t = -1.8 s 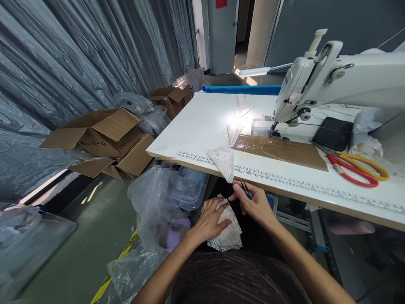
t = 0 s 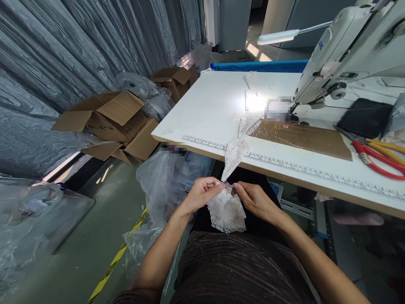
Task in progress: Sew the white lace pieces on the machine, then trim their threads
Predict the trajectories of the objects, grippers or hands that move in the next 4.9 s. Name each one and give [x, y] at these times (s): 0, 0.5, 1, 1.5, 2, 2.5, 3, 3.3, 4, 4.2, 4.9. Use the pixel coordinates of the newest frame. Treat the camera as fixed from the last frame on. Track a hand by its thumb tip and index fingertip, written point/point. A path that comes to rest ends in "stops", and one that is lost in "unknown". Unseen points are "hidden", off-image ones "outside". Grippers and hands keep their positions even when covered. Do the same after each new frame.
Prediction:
small blue thread snips: [232, 186] [230, 181] [258, 196] [257, 208] [240, 193] [236, 195] [239, 195] [247, 201] [262, 202] [261, 195] [244, 201]
stack of white lace pieces: [227, 211] [227, 211] [226, 211] [228, 214] [229, 215] [227, 213] [229, 215] [232, 215] [230, 214] [230, 214] [231, 218]
chain of sewn white lace pieces: [237, 145] [237, 144] [238, 146] [251, 147] [250, 152] [250, 149] [250, 149] [250, 149] [249, 151] [261, 149] [251, 155]
left hand: [228, 188]/[226, 192] [230, 187]/[228, 191] [234, 178]/[229, 182] [238, 196]/[239, 182] [239, 200]/[235, 199] [236, 198]/[233, 200] [238, 199]/[235, 201] [237, 201]/[236, 191] [242, 182]/[236, 189] [250, 216]/[244, 220] [240, 203]/[238, 201]
right hand: [233, 185]/[232, 198] [231, 187]/[230, 194] [246, 197]/[244, 196] [242, 203]/[238, 203] [244, 194]/[242, 207] [238, 195]/[239, 207] [238, 197]/[241, 207] [234, 200]/[236, 205] [250, 201]/[245, 198] [248, 194]/[250, 190] [246, 202]/[242, 210]

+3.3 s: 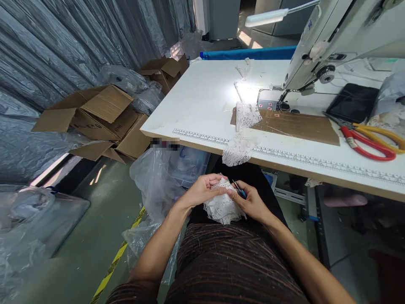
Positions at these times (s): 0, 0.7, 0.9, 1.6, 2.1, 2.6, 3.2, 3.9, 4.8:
small blue thread snips: [240, 191] [254, 192] [254, 185] [237, 191] [229, 184] [238, 196] [242, 175] [240, 189] [228, 182]
chain of sewn white lace pieces: [242, 139] [241, 142] [252, 139] [242, 146] [240, 138] [240, 138] [238, 144] [234, 143] [234, 140]
left hand: [230, 192]/[229, 182] [235, 173]/[230, 180] [243, 205]/[238, 209] [233, 193]/[231, 192] [226, 187]/[227, 190] [229, 187]/[230, 187] [223, 177]/[229, 172] [231, 189]/[229, 189] [229, 186]/[227, 192]
right hand: [227, 192]/[230, 196] [242, 191]/[238, 188] [241, 185]/[243, 181] [239, 193]/[236, 201] [229, 181]/[229, 194] [228, 197]/[231, 201] [227, 173]/[227, 178] [240, 184]/[235, 194] [228, 181]/[232, 194]

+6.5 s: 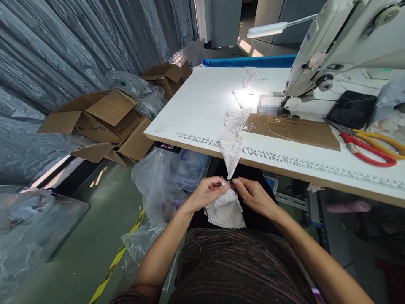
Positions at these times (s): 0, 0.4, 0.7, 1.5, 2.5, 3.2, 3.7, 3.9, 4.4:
small blue thread snips: [232, 184] [231, 185] [240, 195] [252, 188] [230, 190] [237, 198] [257, 192] [255, 183] [250, 212]
stack of white lace pieces: [225, 209] [225, 209] [225, 210] [219, 198] [225, 212] stops
chain of sewn white lace pieces: [232, 143] [232, 141] [232, 141] [240, 146] [235, 153] [235, 147] [236, 152] [244, 146] [237, 153]
left hand: [232, 188]/[231, 191] [233, 188]/[229, 192] [233, 190]/[231, 193] [243, 218]/[237, 221] [231, 197]/[230, 199] [230, 193]/[228, 198] [237, 183]/[234, 187] [247, 206]/[242, 209] [237, 197]/[242, 198]
right hand: [233, 182]/[235, 195] [232, 185]/[236, 198] [229, 200]/[234, 203] [239, 186]/[242, 184] [230, 192]/[233, 205] [228, 200]/[231, 206] [243, 189]/[243, 190] [241, 184]/[247, 181] [236, 211]/[234, 214]

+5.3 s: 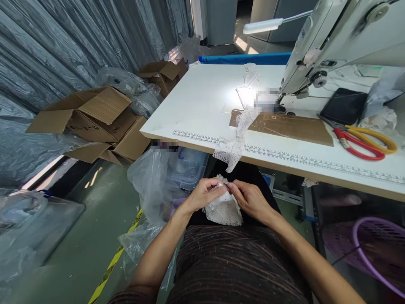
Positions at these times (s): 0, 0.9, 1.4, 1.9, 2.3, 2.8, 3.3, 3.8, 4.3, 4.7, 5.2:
small blue thread snips: [229, 186] [253, 184] [246, 209] [230, 183] [227, 179] [250, 193] [253, 188] [240, 193] [234, 185] [241, 189] [249, 175]
chain of sewn white lace pieces: [234, 143] [237, 151] [242, 146] [241, 143] [240, 143] [241, 142] [244, 141] [241, 147] [240, 143] stops
left hand: [230, 189]/[226, 195] [240, 191]/[237, 194] [229, 183]/[241, 180] [229, 187]/[229, 188] [228, 185]/[228, 188] [230, 172]/[224, 163] [239, 196]/[236, 184] [235, 193]/[234, 192] [232, 188]/[231, 190] [234, 189]/[232, 193] [230, 201]/[230, 181]
right hand: [229, 186]/[236, 198] [238, 185]/[243, 180] [234, 208]/[231, 212] [233, 183]/[236, 195] [227, 181]/[232, 192] [239, 193]/[243, 193] [241, 186]/[239, 187] [242, 193]/[240, 205] [234, 183]/[234, 195] [231, 193]/[235, 198] [234, 175]/[238, 172]

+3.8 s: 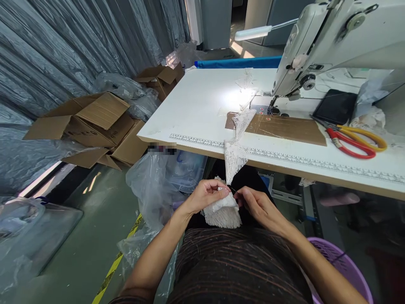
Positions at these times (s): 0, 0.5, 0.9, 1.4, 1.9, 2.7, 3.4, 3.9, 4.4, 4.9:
small blue thread snips: [237, 194] [231, 186] [238, 191] [245, 177] [240, 229] [226, 180] [242, 202] [251, 181] [245, 211] [227, 184]
chain of sewn white lace pieces: [236, 149] [235, 145] [235, 145] [235, 145] [233, 145] [234, 140] [234, 140] [242, 141] [236, 149] [236, 147]
left hand: [232, 194]/[231, 194] [228, 189]/[228, 192] [230, 191]/[229, 195] [228, 203]/[227, 183] [224, 179]/[237, 176] [225, 184]/[227, 186] [228, 186]/[225, 176] [242, 204]/[238, 204] [230, 193]/[238, 191] [228, 193]/[229, 194]
right hand: [238, 194]/[237, 206] [231, 185]/[231, 196] [228, 195]/[232, 200] [231, 176]/[235, 173] [224, 234]/[225, 237] [227, 178]/[229, 190] [230, 207]/[237, 206] [236, 182]/[241, 178] [230, 213]/[229, 215] [230, 184]/[231, 197]

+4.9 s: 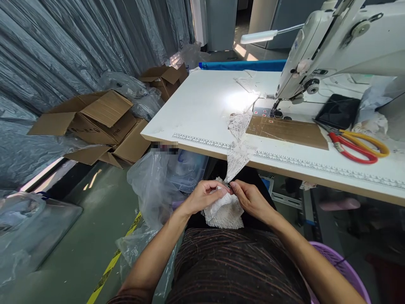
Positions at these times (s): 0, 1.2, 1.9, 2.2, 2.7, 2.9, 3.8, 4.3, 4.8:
small blue thread snips: [229, 185] [258, 190] [243, 193] [243, 210] [231, 192] [226, 189] [241, 205] [251, 182] [246, 212]
left hand: [230, 193]/[230, 194] [235, 170]/[237, 171] [234, 216]/[228, 215] [233, 197]/[237, 189] [227, 196]/[226, 195] [226, 194]/[224, 195] [229, 191]/[227, 185] [240, 197]/[238, 202] [233, 196]/[236, 197]
right hand: [232, 185]/[232, 198] [248, 188]/[249, 193] [231, 192]/[231, 195] [231, 211]/[227, 213] [235, 191]/[231, 202] [226, 189]/[229, 203] [229, 208]/[236, 208] [237, 184]/[243, 180] [232, 212]/[229, 213]

